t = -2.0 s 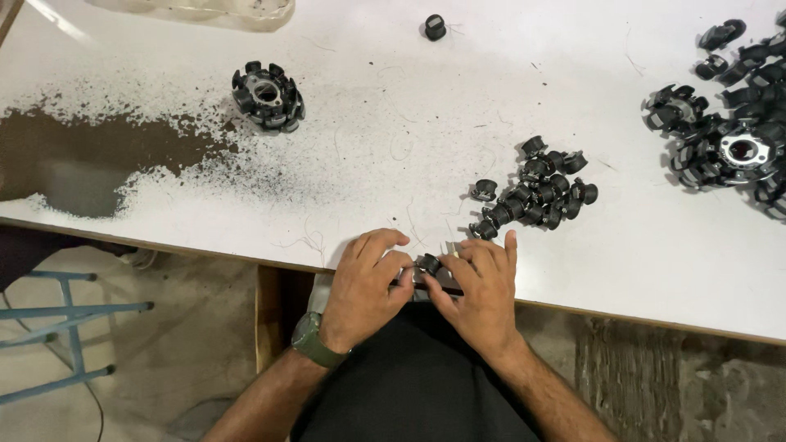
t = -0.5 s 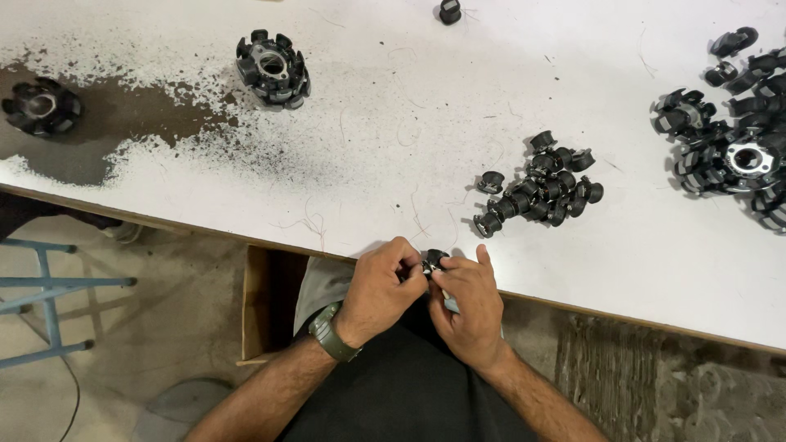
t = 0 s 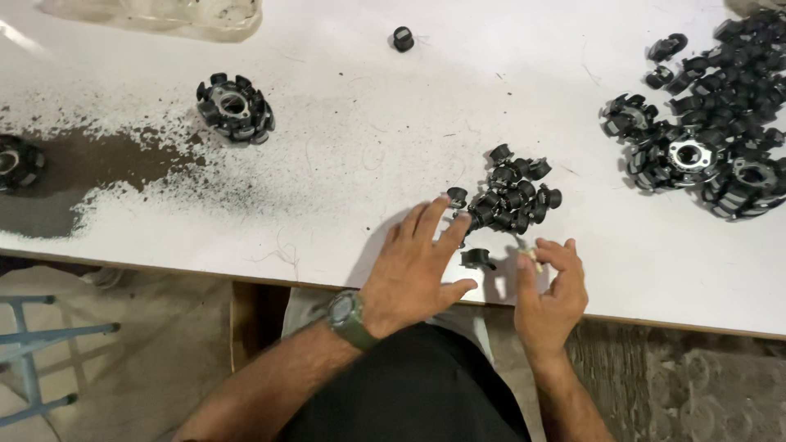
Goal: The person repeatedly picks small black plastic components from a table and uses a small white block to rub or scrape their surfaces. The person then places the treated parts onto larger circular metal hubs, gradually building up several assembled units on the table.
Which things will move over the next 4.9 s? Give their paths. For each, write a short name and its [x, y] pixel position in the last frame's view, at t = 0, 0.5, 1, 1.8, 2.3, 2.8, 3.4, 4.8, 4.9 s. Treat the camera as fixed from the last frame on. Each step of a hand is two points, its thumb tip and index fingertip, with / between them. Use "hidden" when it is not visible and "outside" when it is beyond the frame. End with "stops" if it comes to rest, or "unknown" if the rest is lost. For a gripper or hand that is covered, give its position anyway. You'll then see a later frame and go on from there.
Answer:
small blade with cream-white grip: [527, 252] [600, 137] [527, 167] [427, 198] [302, 164] [448, 311] hidden hidden hidden
small black coil bobbin: [403, 38] [403, 38] [403, 38] [403, 39] [300, 80] [392, 243] [398, 256] [409, 271] [409, 272]
bunch of small black coil bobbins: [508, 194] [578, 129] [607, 99] stops
left hand: [469, 284]/[460, 216] [556, 194]/[587, 120] [375, 298]/[382, 244] [430, 41]/[406, 28] [295, 96]/[292, 58] [384, 253]/[404, 233] [368, 269]/[398, 235] [397, 289]/[399, 282] [397, 289]/[400, 285]
right hand: [524, 258]/[537, 249] [602, 128]/[597, 129] [528, 171]/[524, 163] [429, 199]/[433, 191] [279, 150]/[285, 129] [448, 313]/[443, 301] [398, 274]/[411, 251] [417, 303]/[418, 291] [416, 302]/[417, 290]

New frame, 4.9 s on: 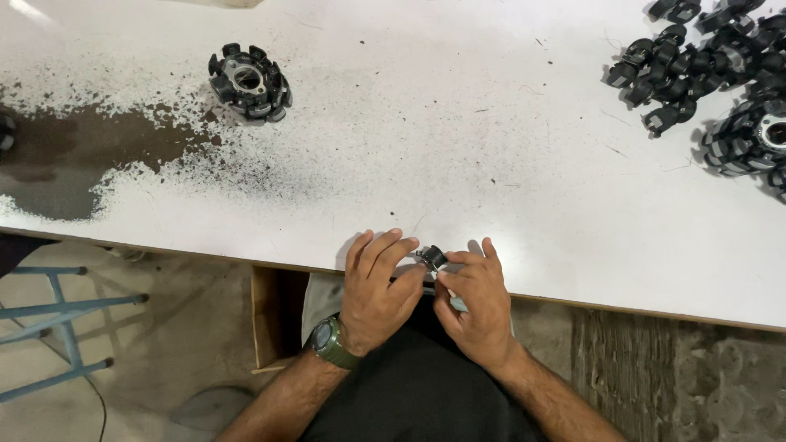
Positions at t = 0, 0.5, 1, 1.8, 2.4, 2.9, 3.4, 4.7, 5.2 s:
small blade with cream-white grip: hidden hidden hidden [445, 241] [443, 245] [457, 240] hidden [616, 96] outside
bunch of small black coil bobbins: [661, 70] [661, 70] [661, 70] [661, 70] [661, 70] [661, 70] [661, 70] [675, 49] [698, 1]
left hand: [418, 274]/[422, 271] [417, 272]/[418, 269] [418, 272]/[420, 269] [410, 260]/[410, 250] [419, 282]/[421, 265] [413, 267]/[406, 269] [423, 272]/[417, 271] [189, 255]/[180, 251] [204, 252]/[194, 250]
right hand: [438, 287]/[440, 276] [438, 289]/[439, 279] [438, 284]/[434, 282] [427, 278]/[437, 249] [426, 281]/[436, 255] [438, 275]/[447, 251] [444, 291]/[448, 280] [606, 101]/[619, 90] outside

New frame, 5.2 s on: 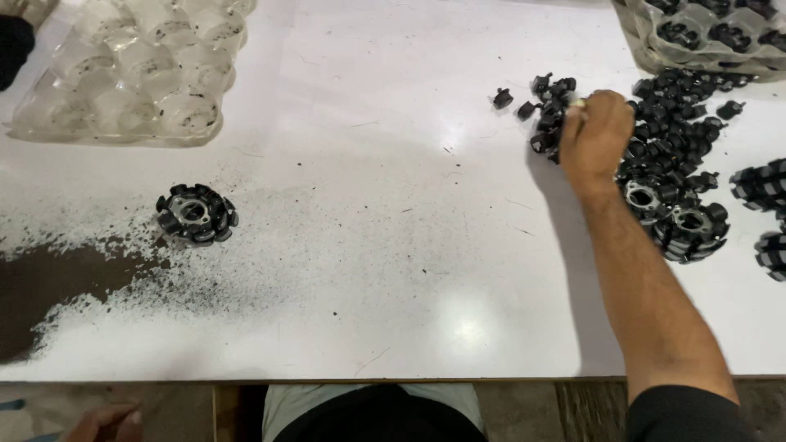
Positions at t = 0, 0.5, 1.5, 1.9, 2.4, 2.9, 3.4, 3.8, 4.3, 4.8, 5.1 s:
small blade with cream-white grip: [577, 106] [541, 166] [471, 283] [428, 258] [352, 308] [454, 328] [418, 343] [410, 357] stops
bunch of small black coil bobbins: [555, 118] [532, 162] stops
black round stator with metal hub: [194, 211] [194, 211] [194, 211] [194, 211] [297, 279] [376, 347] [384, 347] [379, 349] stops
stack of black round stators: hidden [125, 237] [125, 237] [176, 242] stops
left hand: [154, 374]/[144, 372] [151, 404]/[129, 391] [245, 187]/[194, 153] [218, 228]/[156, 181] [320, 301]/[289, 241] [387, 379]/[387, 304] [385, 346]/[380, 329] [382, 348]/[376, 338] [377, 346]/[374, 349] [378, 350]/[374, 342] [376, 344]/[375, 341]

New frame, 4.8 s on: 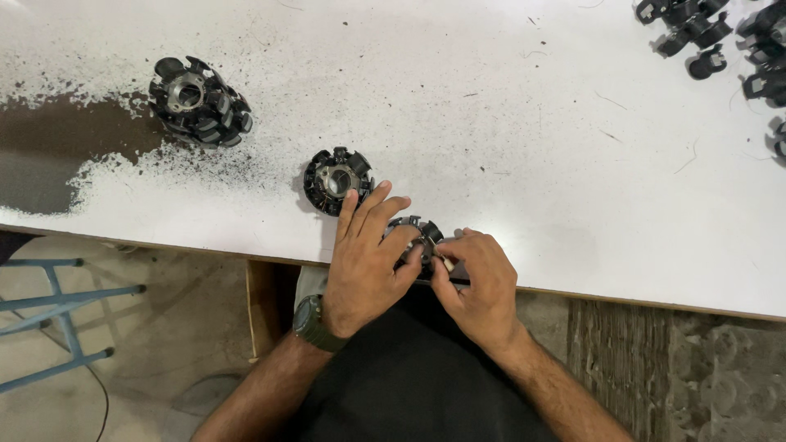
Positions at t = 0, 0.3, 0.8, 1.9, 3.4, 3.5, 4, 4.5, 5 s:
small blade with cream-white grip: [446, 262] [444, 261] [443, 257] [441, 250] [463, 253] [461, 251] [461, 260] [462, 250] [457, 273]
black round stator with metal hub: [413, 248] [412, 247] [414, 247] [415, 240] [427, 255] [428, 256] [429, 262] stops
right hand: [435, 260]/[441, 249] [434, 258]/[440, 248] [434, 257]/[440, 246] [437, 254]/[439, 240] [449, 252]/[458, 242] [448, 251]/[456, 242] [448, 258]/[458, 249] [449, 250]/[456, 243] [444, 269]/[449, 259]

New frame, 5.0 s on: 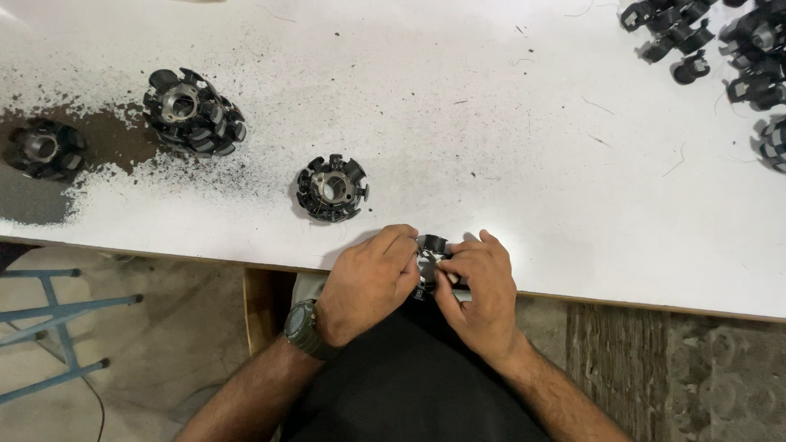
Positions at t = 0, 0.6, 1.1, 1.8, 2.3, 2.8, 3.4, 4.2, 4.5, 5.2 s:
small blade with cream-white grip: [451, 277] [475, 240] [494, 210] [474, 259] [455, 269] [452, 266] [455, 267] [457, 256] [453, 248] [447, 270]
black round stator with metal hub: [429, 266] [423, 266] [472, 221] [504, 170] stops
black round stator with metal hub: [332, 187] [332, 187] [341, 187] [420, 250] [418, 254] [421, 256] [422, 253] [416, 253] [420, 255] [422, 259]
left hand: [412, 261]/[410, 250] [415, 267]/[413, 252] [377, 222]/[342, 135] [434, 273]/[437, 239] [424, 256]/[420, 245] [431, 259]/[427, 248] [427, 255]/[421, 251] [405, 241]/[403, 233] [416, 248]/[416, 234] [404, 252]/[403, 240]
right hand: [438, 274]/[443, 264] [433, 273]/[438, 265] [487, 213]/[494, 204] [466, 263]/[477, 249] [444, 264]/[451, 255] [443, 261]/[448, 254] [445, 264]/[448, 254] [445, 252]/[453, 244] [441, 248]/[446, 237] [436, 267]/[440, 257]

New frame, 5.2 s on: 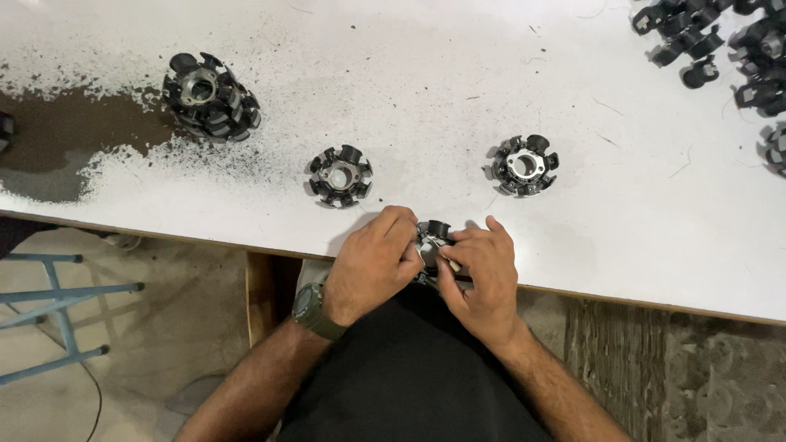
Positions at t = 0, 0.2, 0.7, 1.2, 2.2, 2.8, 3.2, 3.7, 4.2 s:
small blade with cream-white grip: [452, 264] [453, 263] [519, 237] [507, 221] [432, 229] [435, 232] [432, 228] [442, 239] [432, 235]
black round stator with metal hub: [429, 250] [429, 251] [499, 235] [555, 205] stops
black round stator with metal hub: [340, 176] [340, 176] [343, 175] [394, 219] stops
left hand: [410, 244]/[410, 232] [412, 247]/[412, 231] [376, 189]/[325, 135] [411, 230]/[399, 204] [409, 219]/[403, 215] [404, 222]/[400, 215] stops
right hand: [441, 261]/[446, 250] [438, 256]/[441, 245] [506, 233]/[517, 226] [503, 226]/[515, 217] [425, 229]/[427, 218] [425, 231]/[426, 218] [424, 230]/[427, 217] [429, 237]/[438, 225] [424, 234]/[424, 221]

